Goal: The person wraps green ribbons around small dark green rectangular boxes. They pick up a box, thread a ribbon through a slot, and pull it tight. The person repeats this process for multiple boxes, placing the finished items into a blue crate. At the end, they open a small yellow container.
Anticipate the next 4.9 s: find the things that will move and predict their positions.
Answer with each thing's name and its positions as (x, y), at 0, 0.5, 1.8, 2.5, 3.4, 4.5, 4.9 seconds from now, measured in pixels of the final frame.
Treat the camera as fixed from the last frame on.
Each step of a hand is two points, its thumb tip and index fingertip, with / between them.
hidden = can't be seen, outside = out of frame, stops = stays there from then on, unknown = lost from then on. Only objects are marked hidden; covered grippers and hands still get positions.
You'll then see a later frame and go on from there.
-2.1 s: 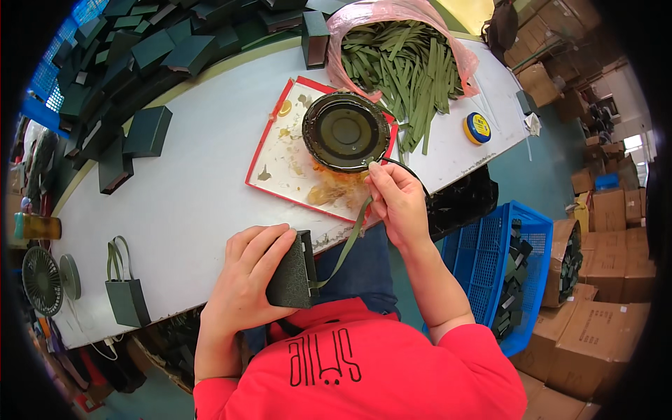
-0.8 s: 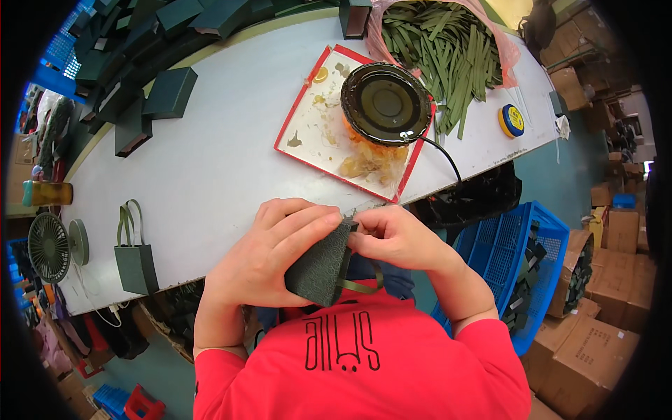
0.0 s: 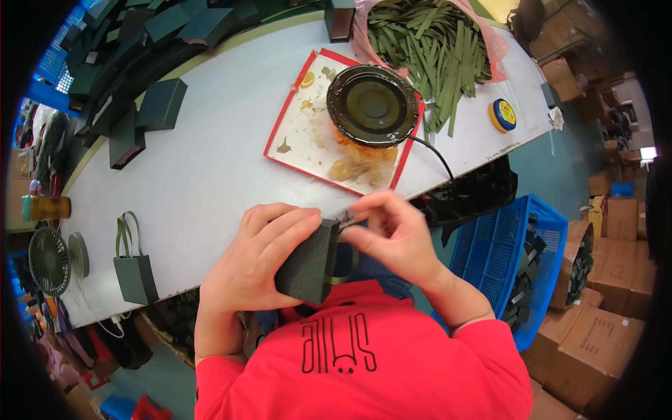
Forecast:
dark green box: (309, 262) (292, 252) (216, 200) (230, 225) (258, 224) (306, 246) (291, 232)
olive green ribbon: (354, 260) (340, 259) hidden (229, 229) (246, 239) (296, 260) (283, 247)
olive green ribbon: hidden hidden (466, 129) (392, 177) (391, 194) (342, 236) (325, 250)
left hand: (307, 285)/(319, 220) (289, 282)/(304, 224) (226, 232)/(209, 250) (249, 250)/(228, 182) (276, 260)/(244, 181) (309, 273)/(315, 198) (302, 268)/(292, 181)
right hand: (348, 233)/(355, 215) (361, 227)/(353, 217) (495, 136)/(498, 117) (400, 151)/(395, 158) (392, 193)/(389, 197) (322, 267)/(335, 277) (356, 218)/(343, 216)

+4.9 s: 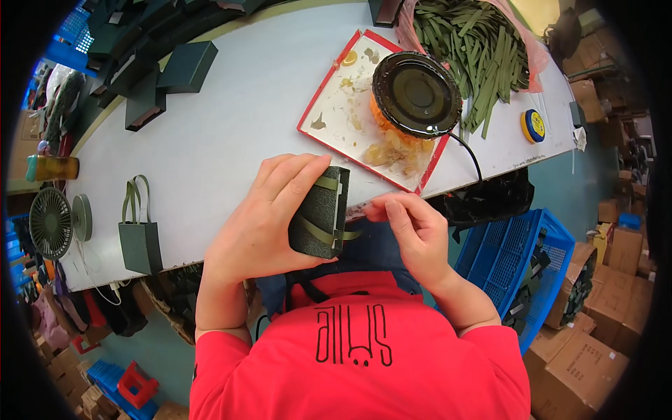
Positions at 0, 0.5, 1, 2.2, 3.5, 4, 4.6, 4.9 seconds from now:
dark green box: (319, 212) (324, 212) (285, 223) (325, 230) (336, 237) (333, 241) (331, 238) (330, 236)
olive green ribbon: (310, 227) (311, 230) (271, 239) (310, 244) (320, 250) (319, 254) (315, 251) (314, 250)
olive green ribbon: (353, 235) (369, 231) (384, 214) (394, 225) (379, 254) (378, 260) (386, 246) (379, 240)
left hand: (324, 251)/(329, 158) (330, 250)/(328, 157) (297, 263)/(285, 175) (326, 265)/(335, 180) (336, 269)/(352, 179) (335, 276)/(350, 187) (327, 267)/(346, 187) (326, 266)/(343, 186)
right hand: (387, 205)/(373, 202) (367, 237)/(345, 229) (457, 184)/(439, 166) (435, 157)/(427, 161) (378, 223)/(382, 228) (364, 224)/(375, 234) (385, 198)/(371, 215) (387, 200)/(387, 192)

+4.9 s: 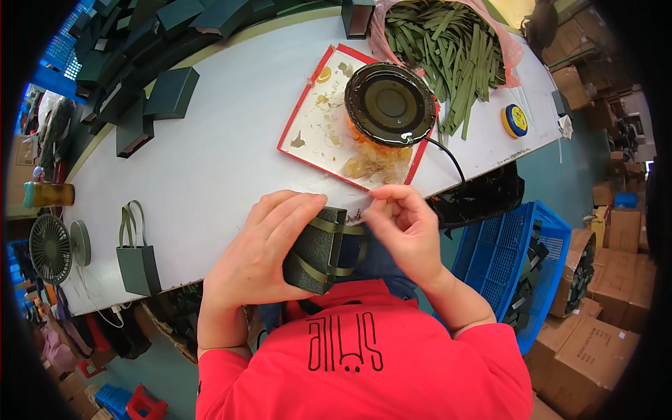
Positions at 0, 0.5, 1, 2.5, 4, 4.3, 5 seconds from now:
dark green box: (315, 250) (311, 242) (312, 244) (282, 221) (133, 279) stops
dark green box: (171, 93) (171, 93) (171, 93) (171, 93) (204, 112) (233, 163) (212, 173)
dark green box: (133, 128) (133, 128) (133, 128) (133, 128) (143, 127) (157, 126) (157, 126)
olive green ribbon: (301, 265) (300, 258) (298, 262) (256, 236) (101, 253) stops
olive green ribbon: (363, 250) (361, 242) (347, 224) (348, 215) (137, 212) stops
left hand: (315, 279)/(323, 201) (313, 270)/(318, 192) (313, 266)/(317, 195) (309, 274)/(274, 175) (224, 138)/(188, 101) (252, 207)/(211, 163) (211, 212)/(164, 161)
right hand: (369, 211)/(369, 203) (384, 199)/(370, 201) (329, 262)/(348, 261) (429, 202)/(417, 188) (427, 198)/(422, 183) (479, 164)/(468, 168) (465, 114)/(460, 105)

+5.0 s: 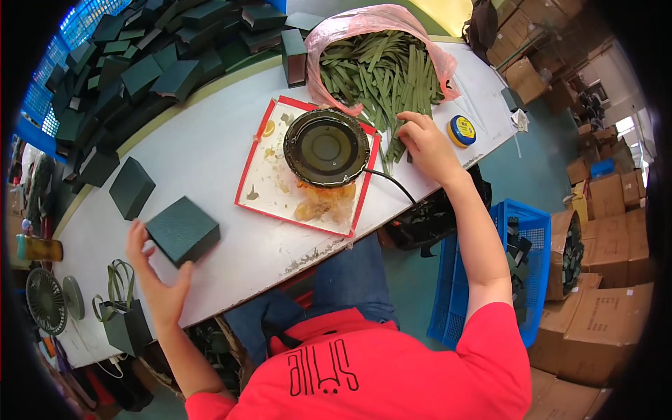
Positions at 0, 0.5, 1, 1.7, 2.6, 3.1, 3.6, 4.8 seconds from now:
dark green box: (183, 231) (210, 250) (203, 248) (221, 246) (223, 246) (253, 272) (255, 276) (266, 276)
olive green ribbon: hidden (410, 149) (411, 132) (368, 185) (371, 187) (299, 291) hidden (331, 278)
left hand: (187, 265)/(141, 222) (225, 273)/(202, 213) (217, 273)/(188, 220) (237, 272)/(208, 218) (243, 274)/(215, 219) (282, 303)/(256, 227) (281, 305)/(260, 228) (283, 304)/(265, 237)
right hand: (409, 137)/(403, 131) (407, 134)/(405, 126) (420, 108)/(418, 96) (373, 184)/(368, 191) (374, 188)/(371, 194) (303, 291)/(313, 295) (297, 293)/(315, 298) (349, 258)/(329, 244)

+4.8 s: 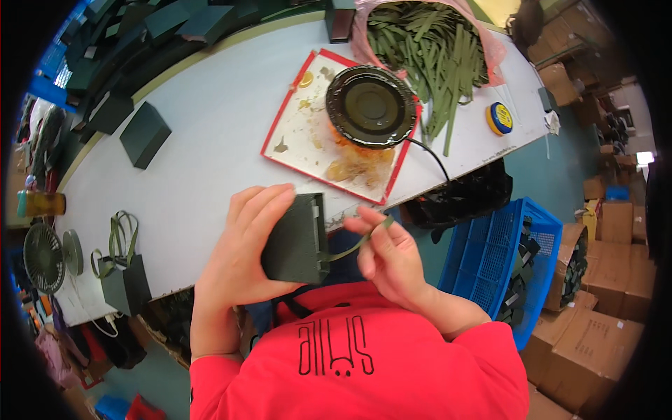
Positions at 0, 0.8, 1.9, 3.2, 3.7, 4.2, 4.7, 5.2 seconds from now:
dark green box: (295, 238) (295, 239) (302, 249) (294, 250) (312, 261) (294, 245) (271, 235) (217, 219)
olive green ribbon: (355, 247) (371, 226) (375, 268) (349, 249) (349, 262) (360, 244) (340, 232) (215, 135)
left hand: (301, 270)/(293, 193) (301, 270)/(293, 198) (304, 282)/(304, 198) (299, 281)/(297, 202) (305, 286)/(324, 223) (297, 279)/(296, 201) (281, 270)/(267, 193) (193, 209)/(188, 190)
right hand: (378, 228)/(357, 211) (419, 157)/(406, 165) (363, 221)/(362, 233) (425, 186)/(407, 181) (336, 241)/(334, 225) (442, 185)/(420, 173) (476, 181)/(452, 183) (476, 154)/(471, 159)

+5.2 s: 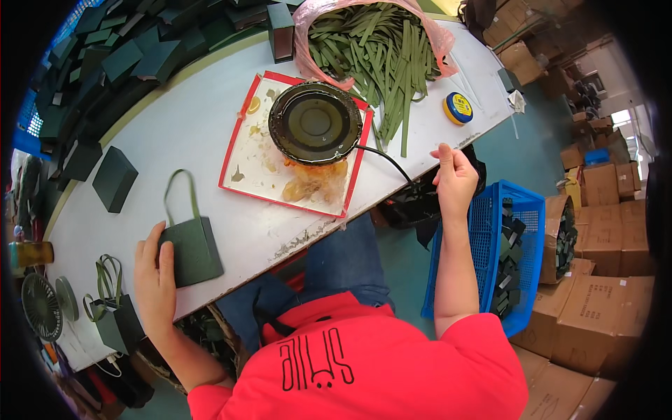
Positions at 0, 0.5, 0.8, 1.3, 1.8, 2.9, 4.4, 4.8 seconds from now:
dark green box: (191, 252) (158, 246) (199, 249) (202, 248) (202, 248) (217, 247) (252, 263) (265, 271)
olive green ribbon: (178, 171) (192, 223) (203, 256) (204, 253) (205, 252) (221, 251) (251, 268) (268, 277)
olive green ribbon: hidden hidden hidden (390, 115) (379, 111) (353, 166) (285, 280) hidden
left hand: (167, 246)/(161, 227) (177, 261)/(166, 275) (216, 278)/(200, 221) (219, 276)/(202, 222) (219, 276)/(200, 222) (234, 277)/(218, 222) (271, 296)/(248, 216) (274, 295)/(273, 227)
right hand: (438, 150)/(434, 155) (417, 123)/(412, 113) (402, 110)/(390, 102) (402, 104)/(396, 95) (401, 95)/(397, 89) (360, 159)/(356, 168) (282, 281)/(296, 281) (289, 281)/(306, 283)

